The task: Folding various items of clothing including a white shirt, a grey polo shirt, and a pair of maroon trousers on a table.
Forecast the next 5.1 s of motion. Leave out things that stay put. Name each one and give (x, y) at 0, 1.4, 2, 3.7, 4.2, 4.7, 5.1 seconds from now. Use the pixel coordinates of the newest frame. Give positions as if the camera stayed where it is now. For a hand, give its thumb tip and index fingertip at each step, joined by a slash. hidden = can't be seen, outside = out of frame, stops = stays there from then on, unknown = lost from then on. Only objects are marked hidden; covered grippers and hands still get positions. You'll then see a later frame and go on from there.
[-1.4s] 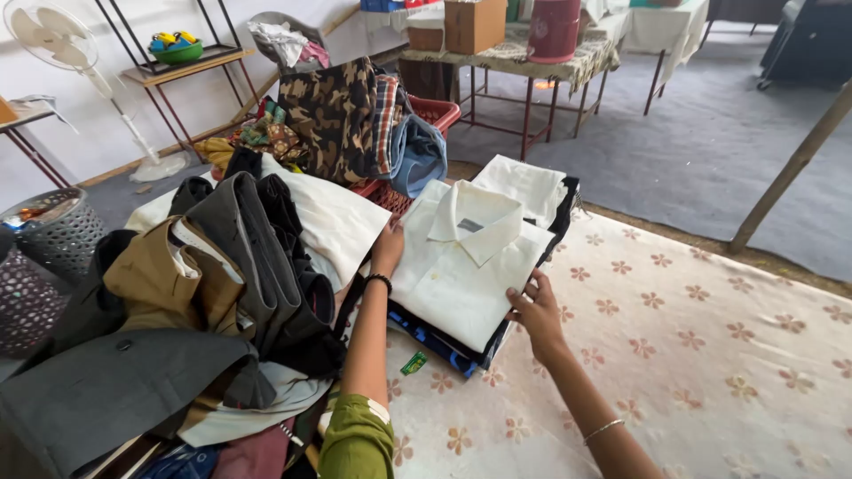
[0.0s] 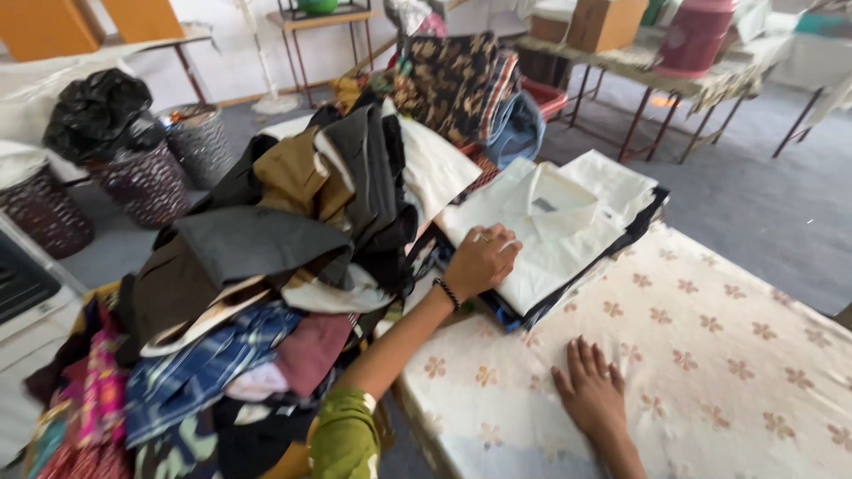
grey polo shirt: (333, 293) (335, 288) (344, 285) hidden hidden outside outside
left hand: (513, 254)/(516, 242) (338, 298)/(328, 265) (332, 291)/(327, 267) (587, 378)/(598, 349) (453, 318)/(455, 304) outside (641, 307)/(652, 300)
right hand: (558, 367)/(577, 337) (342, 282)/(347, 262) (339, 304)/(343, 303) unknown

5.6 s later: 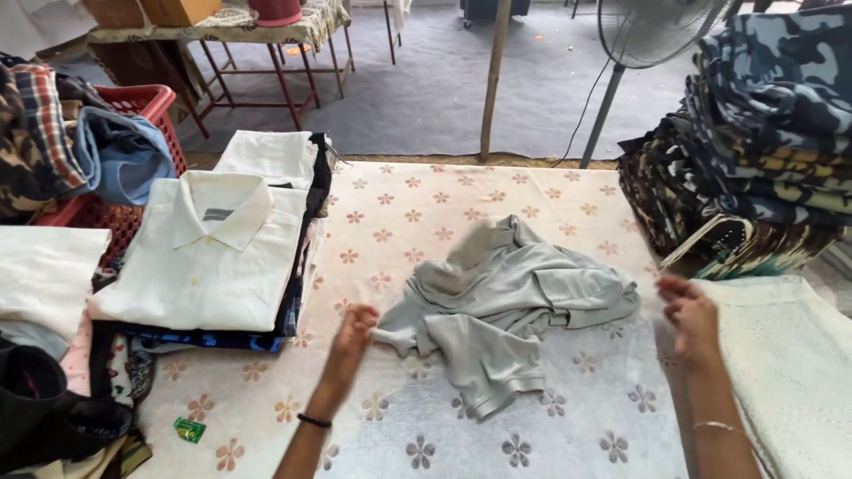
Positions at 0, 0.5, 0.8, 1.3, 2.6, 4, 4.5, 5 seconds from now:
grey polo shirt: (506, 306) (502, 293) (491, 283) (487, 286) (493, 286) (479, 380) (522, 292) (503, 296)
left hand: (363, 314)/(374, 312) (433, 339)/(437, 318) (333, 350)/(324, 330) (225, 420)/(219, 417) (449, 368)/(448, 345) (334, 375)/(326, 357) (363, 140)/(357, 119) (433, 355)/(393, 360)
right hand: (670, 308)/(663, 281) (562, 315)/(565, 294) (564, 312)/(560, 299) (547, 322)/(546, 302) (740, 455)/(834, 474) (581, 310)/(585, 306) (696, 157)/(702, 155) (596, 356)/(636, 330)

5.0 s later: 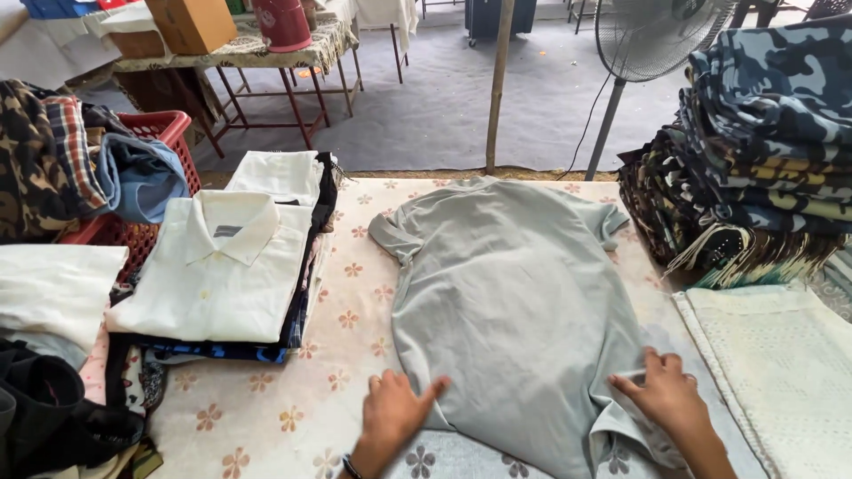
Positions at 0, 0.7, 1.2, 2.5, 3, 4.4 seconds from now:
grey polo shirt: (513, 319) (522, 335) (517, 348) (501, 322) (490, 303) (499, 296)
left hand: (443, 381)/(403, 386) (398, 401)/(395, 367) outside/(360, 421) (366, 278)/(352, 270) (421, 220)/(402, 204) (387, 227)/(378, 213)
right hand: (611, 380)/(651, 352) (667, 413)/(690, 357) (709, 465)/(692, 430) (628, 280)/(642, 268) (554, 217)/(560, 209) (575, 241)/(575, 222)

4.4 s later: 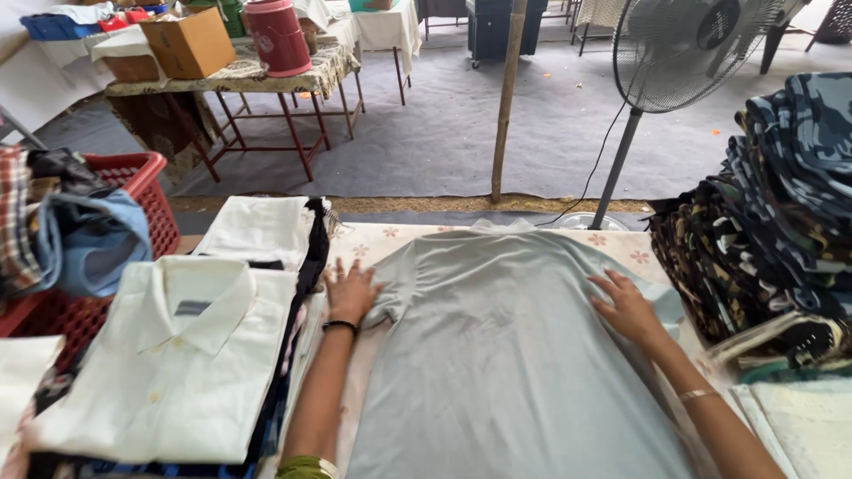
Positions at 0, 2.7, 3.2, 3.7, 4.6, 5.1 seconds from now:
grey polo shirt: (506, 359) (554, 361) (536, 378) (532, 387) (547, 362) (553, 358)
right hand: (590, 301)/(589, 277) (395, 266)/(379, 253) (473, 279)/(469, 244) (499, 286)/(494, 257) (445, 459)/(430, 458) (441, 458)/(441, 458)

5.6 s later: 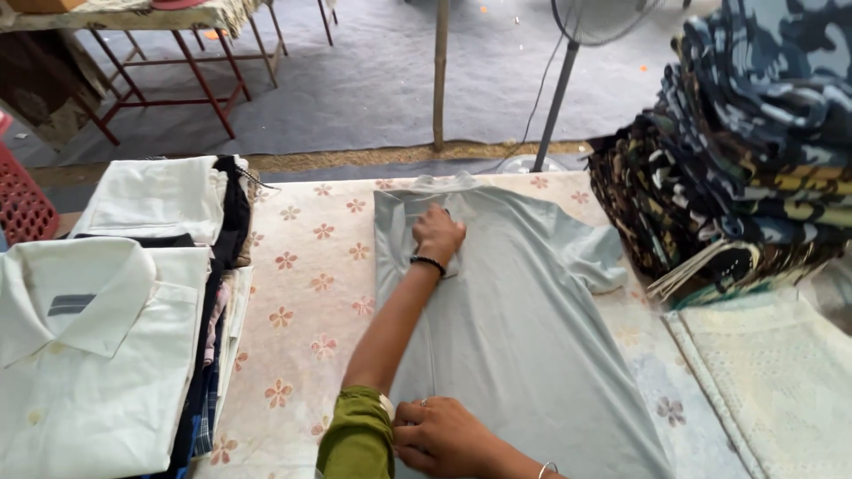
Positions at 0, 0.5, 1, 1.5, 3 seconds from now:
left hand: (465, 222)/(439, 219) (479, 227)/(466, 221) (629, 291)/(621, 269) (483, 227)/(475, 227) (507, 238)/(470, 196)
right hand: (400, 454)/(396, 448) (403, 451)/(404, 444) (413, 447)/(405, 439) (416, 429)/(412, 419) (433, 410)/(425, 396)

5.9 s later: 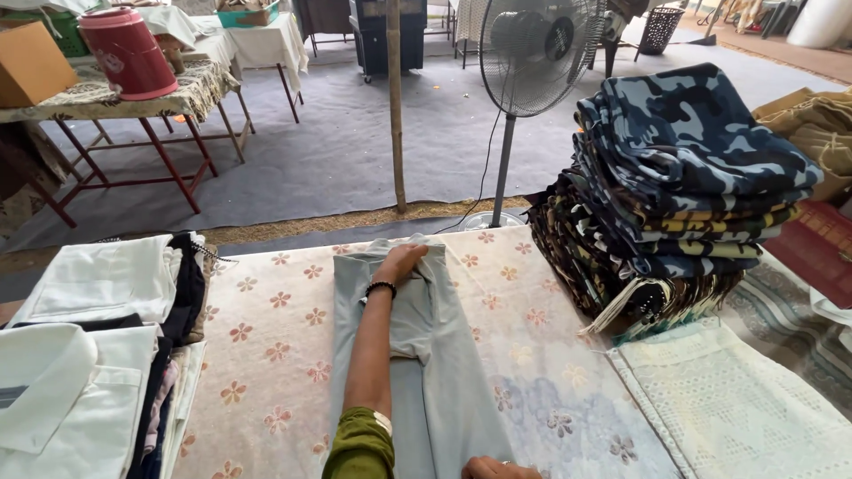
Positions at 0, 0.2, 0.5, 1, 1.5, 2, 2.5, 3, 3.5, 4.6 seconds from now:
left hand: (425, 249)/(422, 255) (423, 249)/(416, 247) (410, 244)/(389, 244) (383, 300)/(375, 292) (380, 301)/(368, 286) (420, 307)/(418, 295) (356, 281)/(369, 273) (337, 300)/(336, 300) (335, 285)/(320, 271) unknown

